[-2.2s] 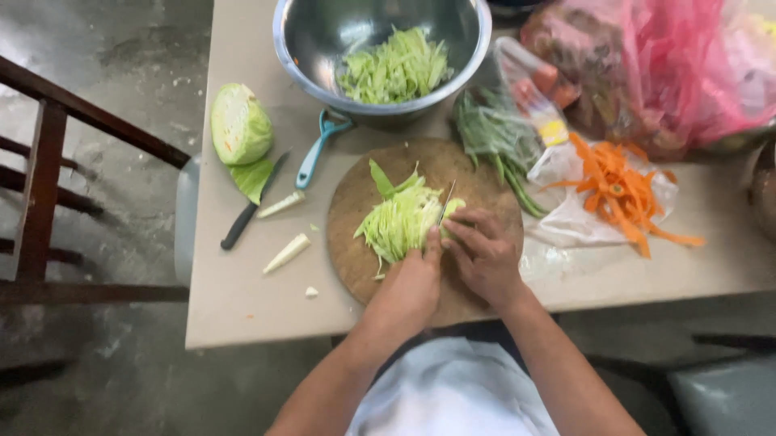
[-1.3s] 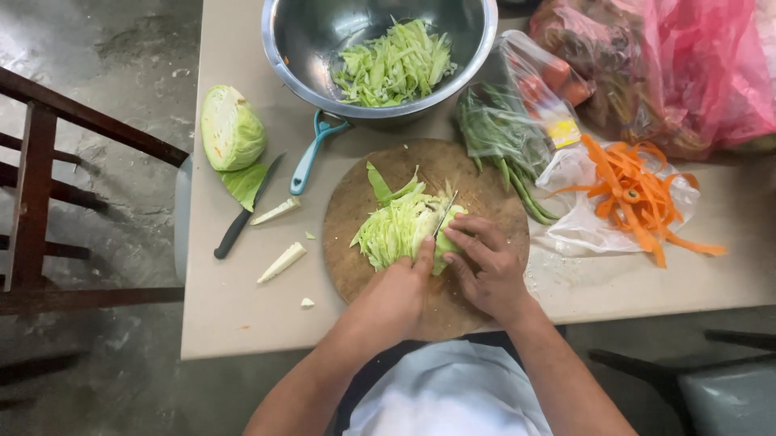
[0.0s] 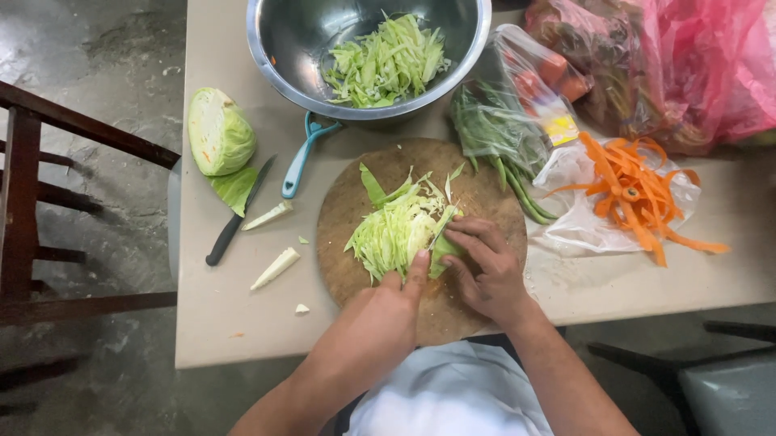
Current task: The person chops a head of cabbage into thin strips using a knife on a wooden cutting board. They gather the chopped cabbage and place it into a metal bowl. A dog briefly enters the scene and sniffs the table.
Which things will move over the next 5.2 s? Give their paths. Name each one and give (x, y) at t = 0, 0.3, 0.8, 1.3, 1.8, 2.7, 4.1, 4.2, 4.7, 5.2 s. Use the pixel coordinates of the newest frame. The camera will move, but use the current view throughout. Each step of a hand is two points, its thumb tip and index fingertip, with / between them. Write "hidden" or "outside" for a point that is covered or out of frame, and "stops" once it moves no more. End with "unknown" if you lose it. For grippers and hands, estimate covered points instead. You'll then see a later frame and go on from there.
large kitchen knife with black riveted handle: (432, 241) (442, 227) (423, 239) (435, 230) (428, 243) (432, 246) (435, 248) (436, 247) (442, 231) (439, 244)
left hand: (392, 312)/(424, 251) (416, 287)/(428, 237) (412, 308)/(411, 255) (418, 305)/(426, 244) (401, 329)/(410, 264) (400, 327)/(419, 263) (406, 325)/(418, 267) (408, 326)/(419, 264) (425, 295)/(433, 243) (414, 318)/(424, 262)

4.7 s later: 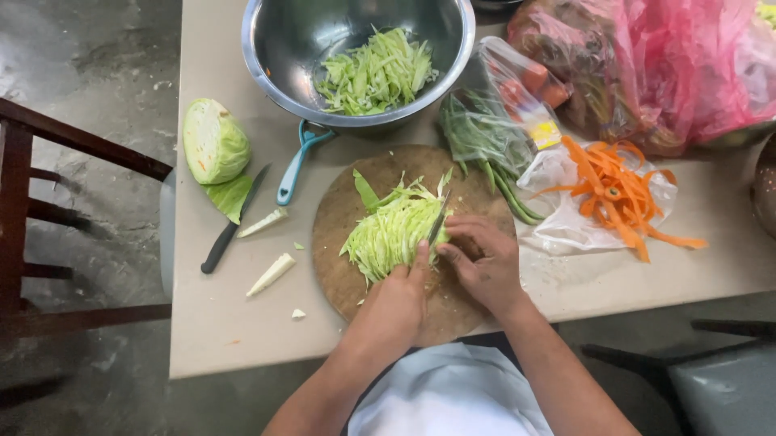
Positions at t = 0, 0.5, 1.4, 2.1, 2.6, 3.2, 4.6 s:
large kitchen knife with black riveted handle: (434, 230) (432, 241) (443, 228) (343, 228) (390, 264) (415, 305) (446, 249)
narrow green cabbage leaf piece: (365, 191) (365, 191) (365, 191) (365, 191) (365, 191) (355, 186) (457, 246)
left hand: (419, 293)/(425, 242) (408, 314)/(417, 260) (425, 303)/(428, 244) (338, 285)/(344, 249) (371, 309)/(397, 272) (381, 352)/(404, 320) (427, 313)/(432, 270)
right hand: (437, 246)/(447, 233) (438, 243)/(443, 233) (437, 245)/(446, 237) (435, 215)/(440, 206) (408, 247)/(419, 241) (347, 205)/(366, 188) (451, 262)/(460, 253)

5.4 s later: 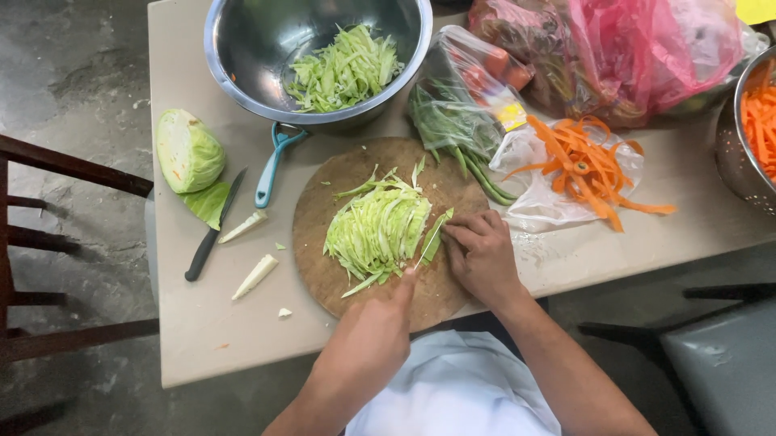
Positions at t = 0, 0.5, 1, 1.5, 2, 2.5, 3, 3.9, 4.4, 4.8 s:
large kitchen knife with black riveted handle: (422, 254) (384, 276) (277, 208) (274, 228) stops
bunch of shredded cabbage: (377, 228) (377, 228) (377, 228) (397, 220) (398, 209) (398, 206) (395, 212) (393, 192) outside (349, 62)
narrow green cabbage leaf piece: (434, 237) (433, 237) (433, 237) (433, 237) (415, 228) hidden hidden hidden hidden hidden
left hand: (386, 320)/(410, 270) (362, 341)/(373, 289) (287, 250)/(280, 229) (393, 238)/(366, 191) (429, 261)/(409, 198) (410, 249)/(406, 202) (396, 244)/(396, 199) (384, 224)/(405, 174) (316, 14)/outside (346, 67)/(334, 35)
right hand: (444, 232)/(441, 229) (443, 235)/(440, 228) (439, 240)/(440, 234) (440, 259)/(445, 240) (446, 256)/(419, 233) (467, 252)/(456, 239) (478, 247)/(474, 233) stops

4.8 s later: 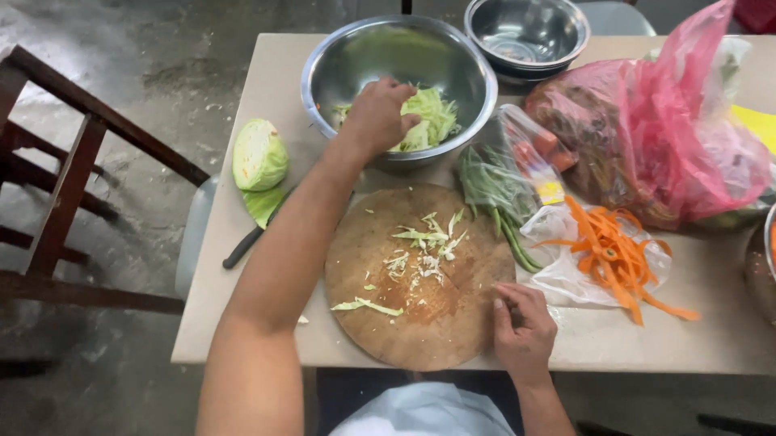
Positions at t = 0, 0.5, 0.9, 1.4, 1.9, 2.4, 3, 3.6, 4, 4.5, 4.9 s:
bunch of shredded cabbage: (421, 115) (402, 119) stops
left hand: (419, 118)/(415, 91) (410, 320)/(375, 259) (421, 241)/(397, 196) (411, 227)/(416, 220) (358, 151)/(357, 148) (420, 275)/(411, 212) (458, 275)/(457, 241) (458, 278)/(457, 259) (453, 264)/(446, 256) (433, 248)/(437, 247) (433, 67)/(419, 85)
right hand: (500, 299)/(497, 288) (446, 257)/(467, 229) (440, 262)/(442, 227) (461, 264)/(462, 236) (462, 264)/(463, 237) (463, 265)/(466, 239) (468, 268)/(464, 244) (478, 266)/(473, 248) stops

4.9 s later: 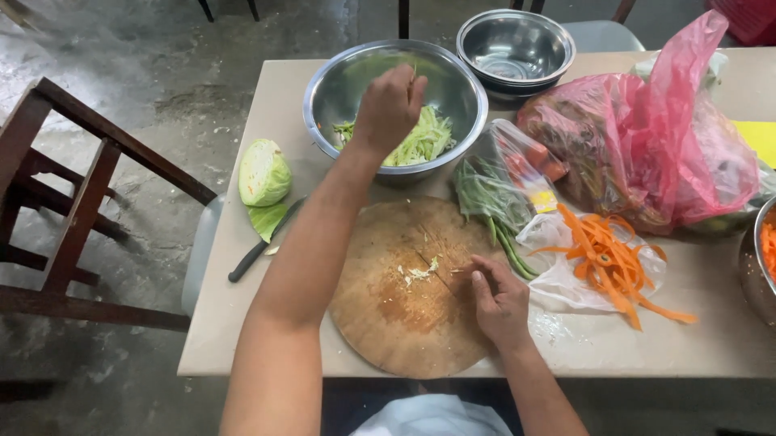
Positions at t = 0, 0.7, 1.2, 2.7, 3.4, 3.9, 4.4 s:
left hand: (425, 88)/(413, 105) (433, 234)/(430, 232) (444, 266)/(453, 271) (416, 280)/(416, 284) (384, 126)/(398, 127) (354, 132)/(367, 128) (200, 193)/(209, 205)

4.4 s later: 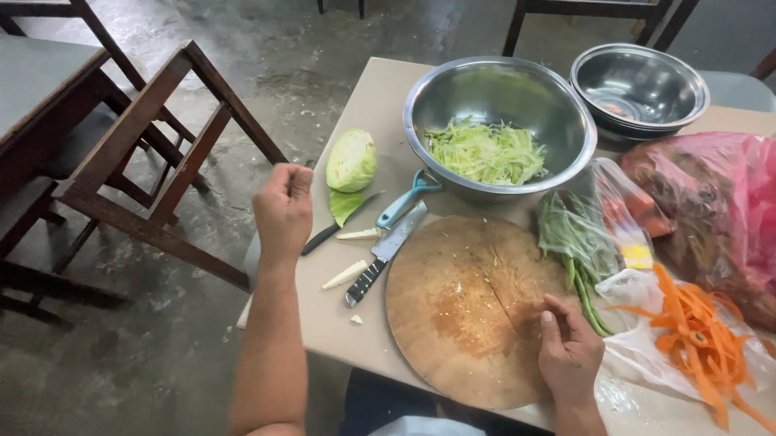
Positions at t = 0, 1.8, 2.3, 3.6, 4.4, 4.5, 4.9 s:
half head of cabbage: (350, 161) (350, 161) (350, 161) (486, 283) (526, 285) stops
broad loose green cabbage leaf: (344, 205) (344, 205) (344, 205) (411, 263) (462, 273) stops
left hand: (309, 168)/(311, 181) (280, 215)/(280, 208) (287, 211)/(285, 211) (297, 212)/(291, 213) (288, 210)/(291, 220) (287, 211)/(292, 222) (300, 214)/(301, 225)
right hand: (548, 314)/(547, 297) outside/(296, 414) (335, 143)/(349, 114) (480, 291)/(501, 244) (553, 284)/(562, 272) (560, 288)/(563, 272) (562, 293)/(567, 275)

